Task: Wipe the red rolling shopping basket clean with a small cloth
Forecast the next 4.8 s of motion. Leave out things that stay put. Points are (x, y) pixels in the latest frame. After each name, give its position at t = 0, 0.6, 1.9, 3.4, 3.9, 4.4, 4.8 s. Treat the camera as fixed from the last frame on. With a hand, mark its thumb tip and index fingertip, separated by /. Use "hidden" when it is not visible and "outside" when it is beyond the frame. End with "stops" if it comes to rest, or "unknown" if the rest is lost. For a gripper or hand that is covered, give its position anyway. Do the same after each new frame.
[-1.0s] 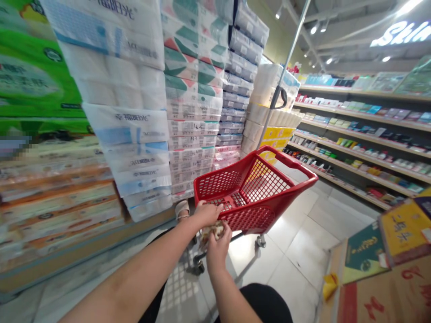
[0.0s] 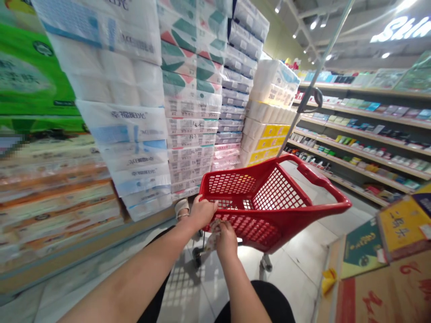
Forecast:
small whitish cloth: (213, 233) (212, 232) (214, 226) (218, 225) (221, 228) (234, 222) (232, 223)
right hand: (221, 234)/(216, 223) (224, 226)/(224, 216) (222, 226)/(216, 220) (225, 230)/(220, 221) (230, 231)/(225, 223) (237, 227)/(236, 218) (238, 226)/(239, 221)

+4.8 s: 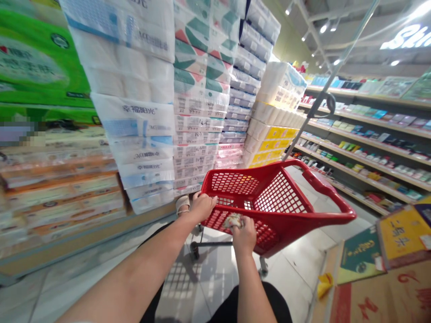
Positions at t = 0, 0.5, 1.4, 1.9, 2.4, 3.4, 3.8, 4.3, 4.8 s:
red rolling shopping basket: (261, 207) (262, 208) (262, 208) (260, 208) (258, 207) (252, 204) (249, 203) stops
small whitish cloth: (234, 222) (233, 224) (211, 227) (219, 235) (233, 225) (245, 220) (247, 222) (262, 219) (259, 222)
left hand: (215, 200)/(214, 206) (215, 200)/(213, 206) (215, 202)/(214, 205) (214, 201)/(213, 205) (211, 201)/(213, 201) (224, 202)/(226, 206) (224, 201)/(223, 206) stops
right hand: (240, 224)/(240, 219) (237, 229)/(237, 221) (219, 233)/(214, 219) (227, 234)/(223, 227) (239, 230)/(235, 221) (251, 224)/(250, 218) (255, 225)/(254, 219) (266, 223)/(270, 215) (261, 228)/(263, 219)

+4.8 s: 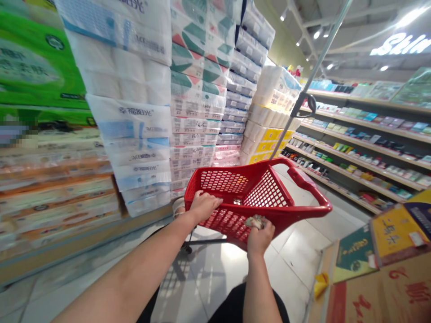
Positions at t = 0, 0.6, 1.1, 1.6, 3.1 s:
small whitish cloth: (255, 223) (224, 226) (217, 227) (225, 224) (242, 225)
right hand: (257, 228)/(260, 220) (228, 233)/(224, 223) (225, 232)/(220, 219) (231, 231)/(226, 221) (245, 227)/(245, 222)

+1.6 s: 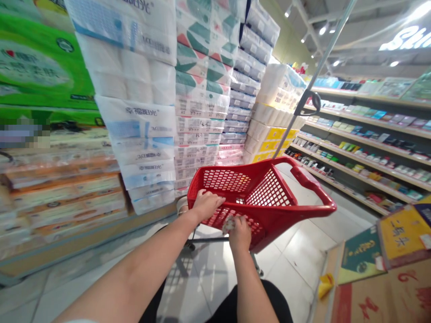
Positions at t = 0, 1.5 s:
small whitish cloth: (230, 224) (247, 225)
right hand: (235, 231)/(231, 221) (249, 227)/(249, 222)

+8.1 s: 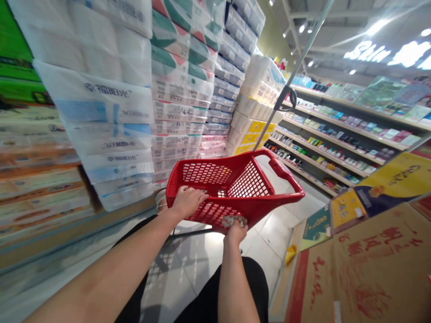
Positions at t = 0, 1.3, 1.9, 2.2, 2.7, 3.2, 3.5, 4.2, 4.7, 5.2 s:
red rolling shopping basket: (224, 192) (224, 191) (224, 191) (224, 191) (224, 190) (225, 190) (227, 191) (230, 193) (232, 191) (234, 189)
small whitish cloth: (233, 221) (218, 210) (247, 210) (224, 208) (224, 210) (235, 209) (242, 209) (267, 204) (258, 196) (235, 193)
left hand: (207, 194)/(206, 199) (207, 195)/(204, 200) (207, 196)/(207, 199) (207, 196)/(205, 200) (207, 196)/(207, 198) (207, 195)/(205, 199) (208, 196)/(205, 200) (212, 197)/(207, 202) (215, 195)/(211, 200) (217, 193)/(213, 198)
right hand: (235, 217)/(241, 215) (226, 212)/(227, 206) (244, 213)/(251, 208) (227, 214)/(228, 205) (229, 213)/(230, 206) unknown

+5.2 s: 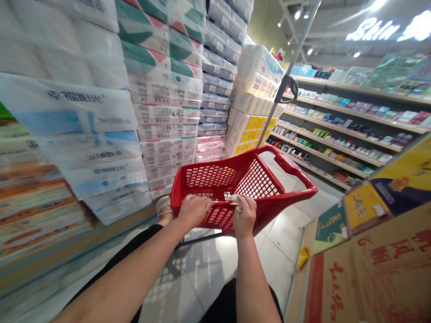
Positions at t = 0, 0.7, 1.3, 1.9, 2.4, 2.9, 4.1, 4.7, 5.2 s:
red rolling shopping basket: (233, 195) (233, 195) (231, 196) (226, 205) (209, 228) (179, 245) (195, 220) (188, 209) (188, 206)
small whitish cloth: (234, 201) (230, 211) (212, 222) (248, 235) (253, 247) (227, 204) (196, 221) (230, 156) (225, 164)
left hand: (213, 202)/(210, 207) (199, 202)/(197, 205) (196, 202)/(195, 205) (222, 256)/(224, 246) (180, 217)/(181, 202) (122, 262)/(134, 232) (169, 191)/(178, 175) (172, 166)/(169, 153) (176, 174)/(176, 165)
right hand: (242, 205)/(239, 197) (236, 211)/(236, 204) (222, 219)/(217, 213) (247, 229)/(250, 225) (248, 242)/(253, 236) (232, 204)/(227, 199) (204, 220)/(198, 218) (232, 161)/(234, 150) (222, 165)/(222, 160)

